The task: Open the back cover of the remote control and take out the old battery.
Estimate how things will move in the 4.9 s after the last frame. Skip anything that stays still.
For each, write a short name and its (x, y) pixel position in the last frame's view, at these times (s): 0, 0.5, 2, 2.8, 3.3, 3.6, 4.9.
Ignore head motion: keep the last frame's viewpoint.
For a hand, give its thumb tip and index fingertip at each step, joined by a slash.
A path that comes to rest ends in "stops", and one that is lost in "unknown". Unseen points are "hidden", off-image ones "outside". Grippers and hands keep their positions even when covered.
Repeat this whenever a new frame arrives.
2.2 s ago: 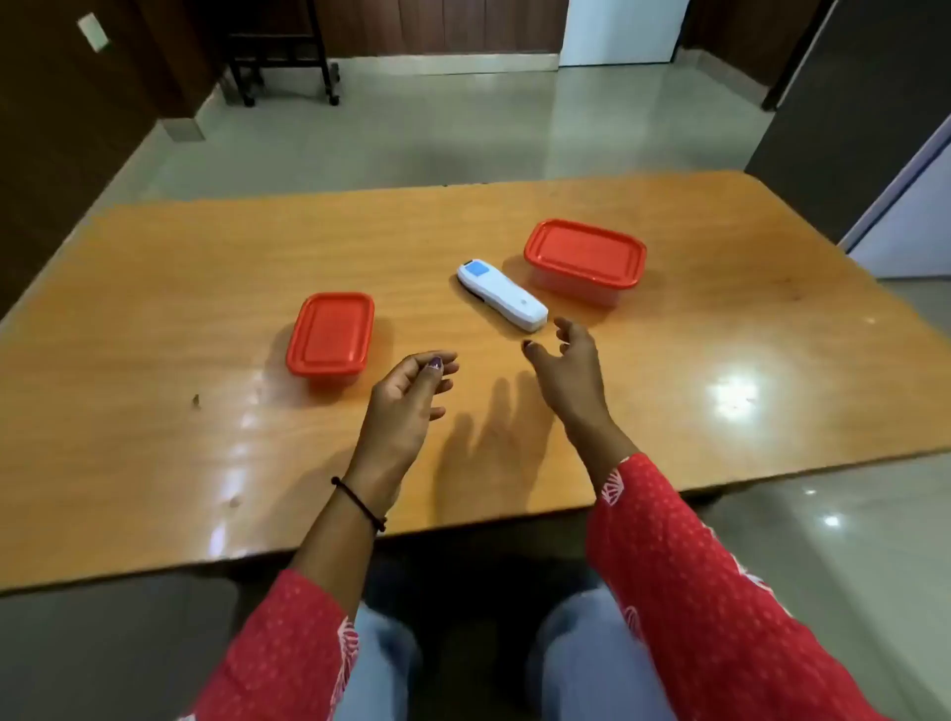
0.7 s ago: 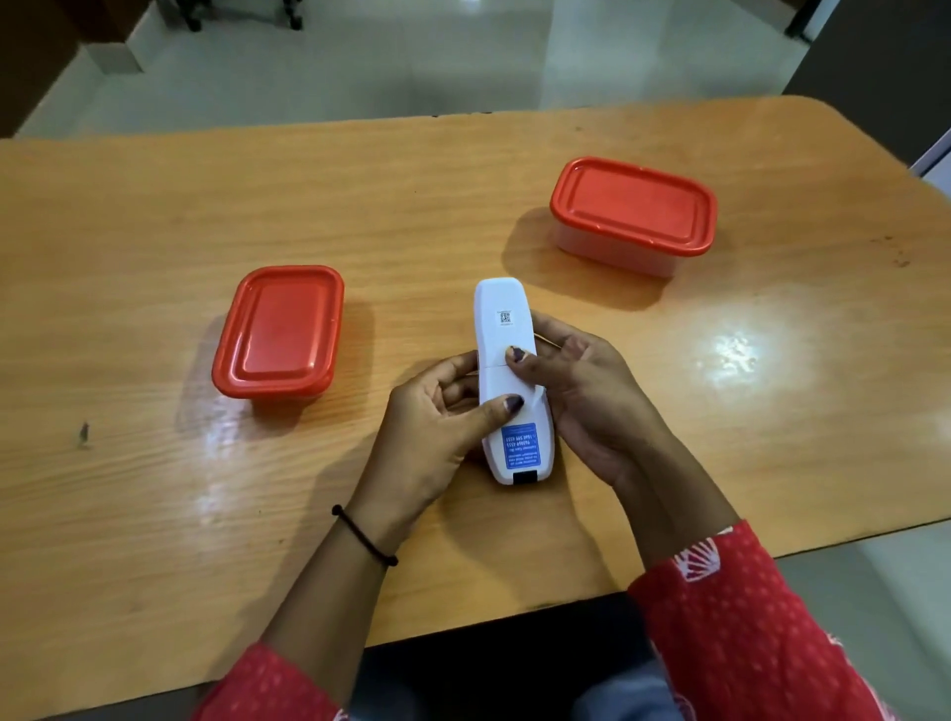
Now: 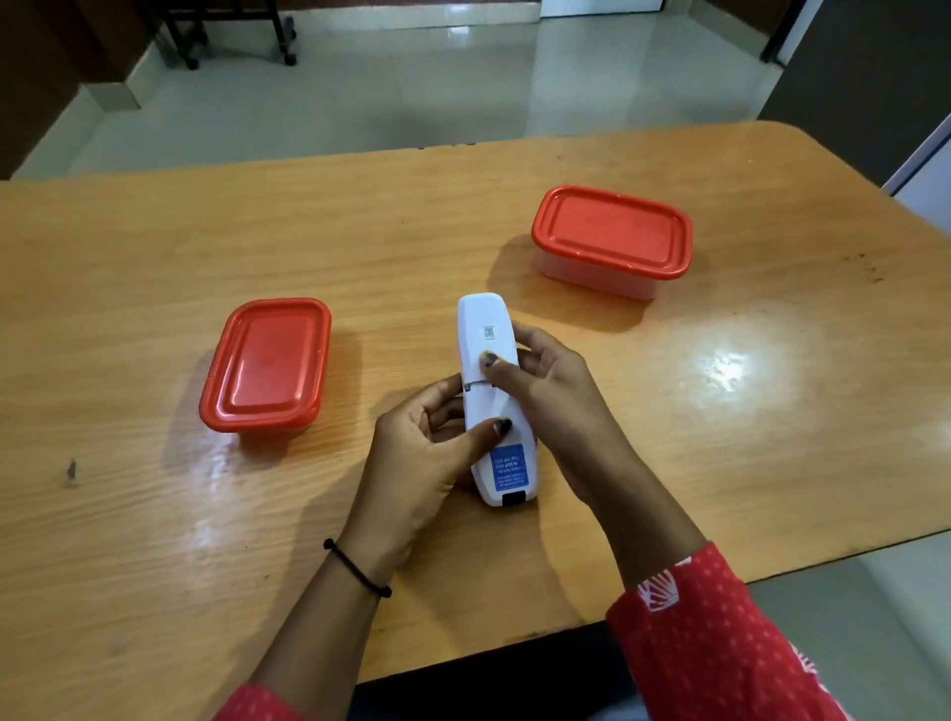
white remote control: (498, 398) (492, 400) (457, 383) (451, 385) (446, 379) (445, 380) (440, 386)
white battery cover: (486, 334) (509, 326) (606, 362) stops
blue battery: hidden (485, 341) (478, 410) (468, 414) hidden hidden (466, 410)
left hand: (501, 427)/(485, 372) (500, 424)/(488, 358) (449, 401)/(434, 351) (486, 449)/(446, 344) (476, 450)/(442, 348) (475, 454)/(443, 348) (492, 449)/(443, 340)
right hand: (480, 354)/(490, 320) (492, 340)/(523, 273) (441, 443)/(476, 417) (483, 395)/(453, 372) (457, 381)/(456, 382) (465, 404)/(454, 402) (467, 370)/(449, 383)

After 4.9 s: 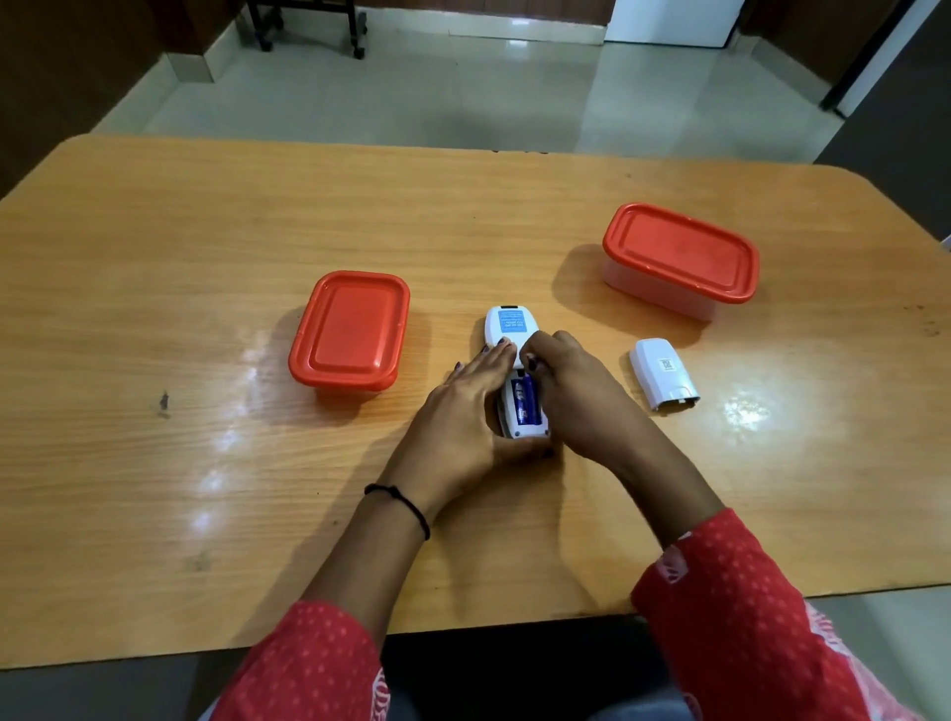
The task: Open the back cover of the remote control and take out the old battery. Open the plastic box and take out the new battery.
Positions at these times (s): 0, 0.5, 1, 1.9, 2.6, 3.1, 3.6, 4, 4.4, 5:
white remote control: (517, 370) (521, 373) (522, 372) (512, 334) (522, 369) stops
large clear plastic box: (667, 288) (667, 288) (667, 288) (667, 288) (667, 288) (667, 288) (592, 472) outside outside outside
large red lid: (681, 251) (681, 251) (681, 251) (681, 251) (681, 251) (681, 251) (625, 378) (504, 659) outside outside
blue battery: (530, 398) (611, 366) (633, 421) stops
blue battery: (520, 401) (522, 403) (523, 403) hidden (664, 432) (670, 443) stops
left hand: (555, 437)/(518, 329) (556, 444)/(516, 333) (548, 436)/(519, 330) (532, 428)/(522, 334) (583, 425)/(552, 342) (600, 376)/(606, 334) (592, 419)/(674, 421) outside/(567, 645) outside outside/(626, 695)
right hand: (537, 360)/(518, 371) (609, 355)/(618, 338) (584, 371)/(578, 354) (504, 372)/(503, 379) (658, 425)/(664, 409) (715, 308)/(707, 251) (688, 546)/(685, 503) outside unknown

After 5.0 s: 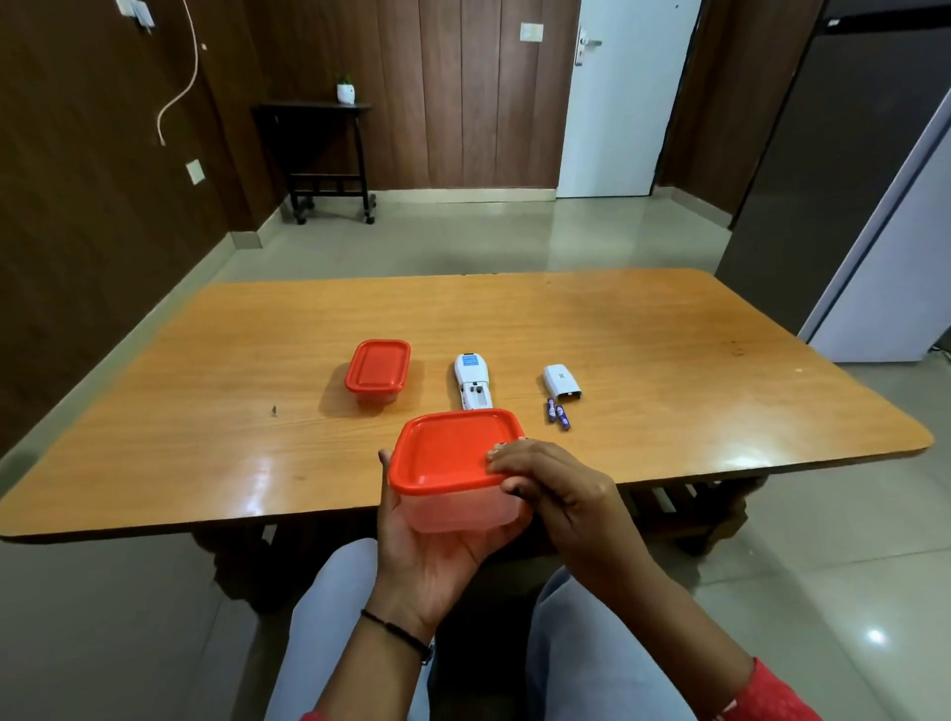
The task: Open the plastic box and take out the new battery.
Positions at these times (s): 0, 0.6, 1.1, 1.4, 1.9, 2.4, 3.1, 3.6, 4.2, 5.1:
large clear plastic box: (459, 498) (459, 506) (512, 482) (598, 448) (648, 409) (613, 418) (644, 412) stops
large red lid: (456, 449) (455, 446) (620, 419) (708, 401) (703, 394) (694, 393) (694, 393) (694, 393) (694, 393) (711, 380)
blue battery: (551, 409) (551, 409) (551, 409) (551, 409) (551, 409) (551, 409) (551, 409) (574, 404) (605, 397) (609, 426)
blue battery: (562, 415) (562, 415) (562, 415) (562, 415) (562, 415) (562, 415) (562, 415) (590, 419) (627, 425) (616, 448)
left hand: (395, 442)/(494, 447) (424, 461)/(496, 472) (466, 445)/(524, 449) (583, 422)/(584, 422) (611, 397)/(628, 390) (566, 397)/(543, 383) (582, 404)/(581, 410) (536, 401)/(537, 386) (611, 393)/(601, 384) (612, 417)/(602, 397)
right hand: (506, 474)/(489, 455) (520, 465)/(488, 450) (705, 389)/(681, 388) (738, 430)/(740, 431) (706, 418)/(729, 402) (611, 417)/(606, 397) (606, 390)/(594, 377) (557, 408)/(554, 400) (640, 419)/(629, 403) (735, 378)/(755, 352)

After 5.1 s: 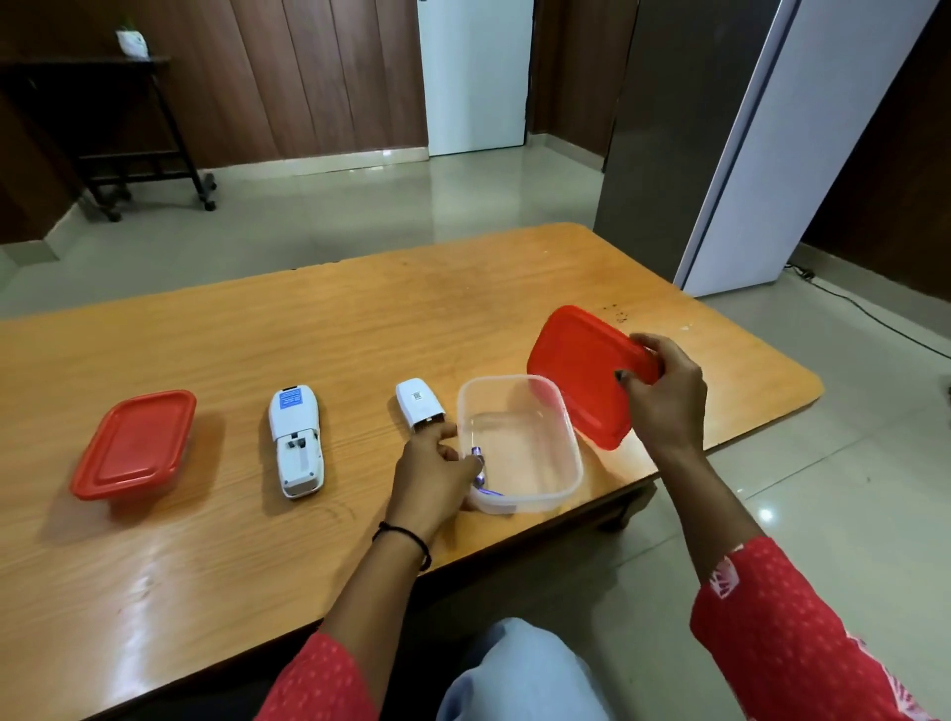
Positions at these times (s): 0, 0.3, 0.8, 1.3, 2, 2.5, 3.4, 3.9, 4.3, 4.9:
large clear plastic box: (517, 443) (498, 467) (513, 465) (521, 476) (503, 509) (508, 543) (524, 419) (515, 388) (542, 307) (549, 259)
large red lid: (591, 375) (534, 425) (523, 430) (522, 438) (502, 487) (508, 524) (526, 389) (521, 357) (545, 279) (547, 238)
left hand: (478, 452)/(464, 422) (484, 458)/(480, 440) (476, 454)/(477, 451) (475, 458)/(481, 463) (443, 389)/(471, 403) (447, 431)/(479, 433) (509, 427)/(494, 396) (465, 339)/(469, 337) (519, 268)/(519, 272) (531, 227)/(516, 233)
right hand: (619, 367)/(637, 330) (514, 470)/(508, 443) (486, 504)/(488, 471) (580, 435)/(556, 460) (563, 389)/(548, 466) (544, 380)/(563, 467) (576, 406)/(560, 411) (594, 331)/(585, 333) (589, 276)/(589, 263) (584, 225)/(589, 220)

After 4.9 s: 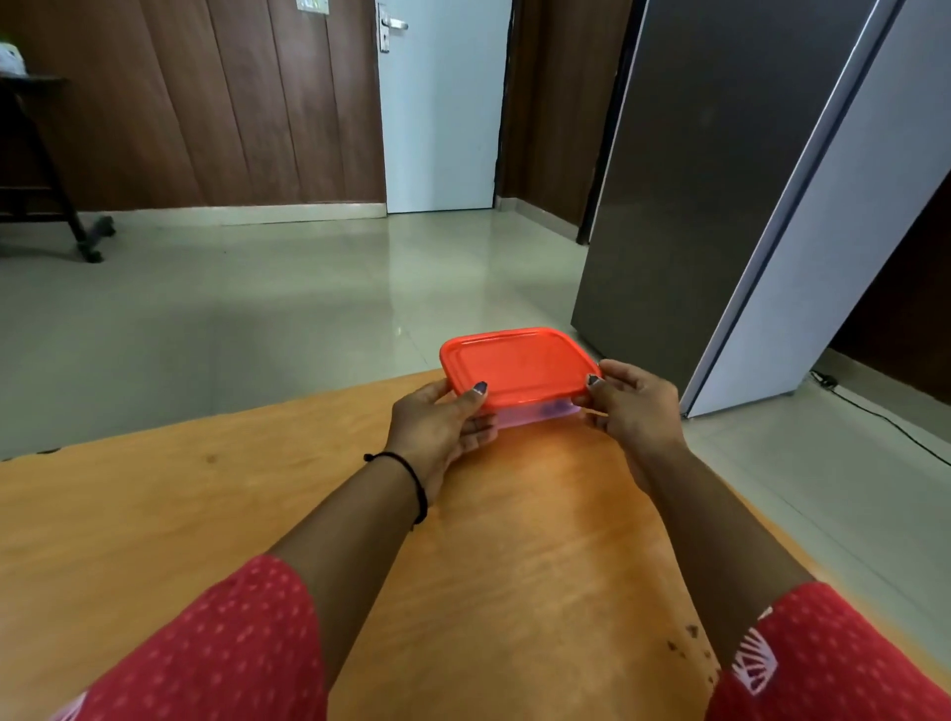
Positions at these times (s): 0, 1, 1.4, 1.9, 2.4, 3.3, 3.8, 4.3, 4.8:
large clear plastic box: (525, 406) (500, 388) stops
large red lid: (520, 367) (489, 362) stops

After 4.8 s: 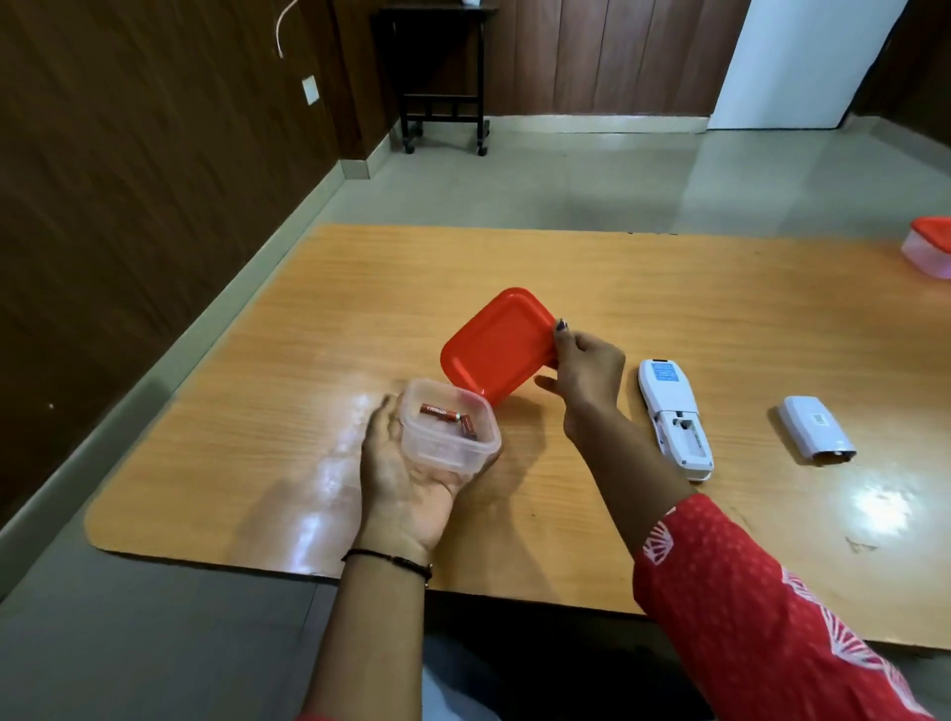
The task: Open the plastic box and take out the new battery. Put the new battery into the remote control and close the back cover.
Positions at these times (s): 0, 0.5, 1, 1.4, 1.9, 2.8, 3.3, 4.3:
small clear plastic box: (449, 430) (445, 446) (432, 459) (454, 454) stops
small red lid: (501, 346) (502, 371) stops
red battery: (438, 412) (434, 419) (552, 408) (646, 400) (698, 411) (711, 415) (690, 443) (690, 438)
left hand: (405, 381)/(450, 387) (415, 429)/(436, 417) (390, 443)/(379, 411) (537, 413)/(537, 374) (721, 468)/(675, 397) (709, 470)/(678, 397) (704, 468)/(675, 396) (462, 384)/(457, 355)
right hand: (559, 327)/(540, 339) (540, 370)/(549, 350) (435, 417)/(430, 415) (655, 388)/(654, 348) (704, 411)/(706, 390) (712, 413)/(699, 393) (688, 408)/(690, 416) (595, 416)/(580, 401)

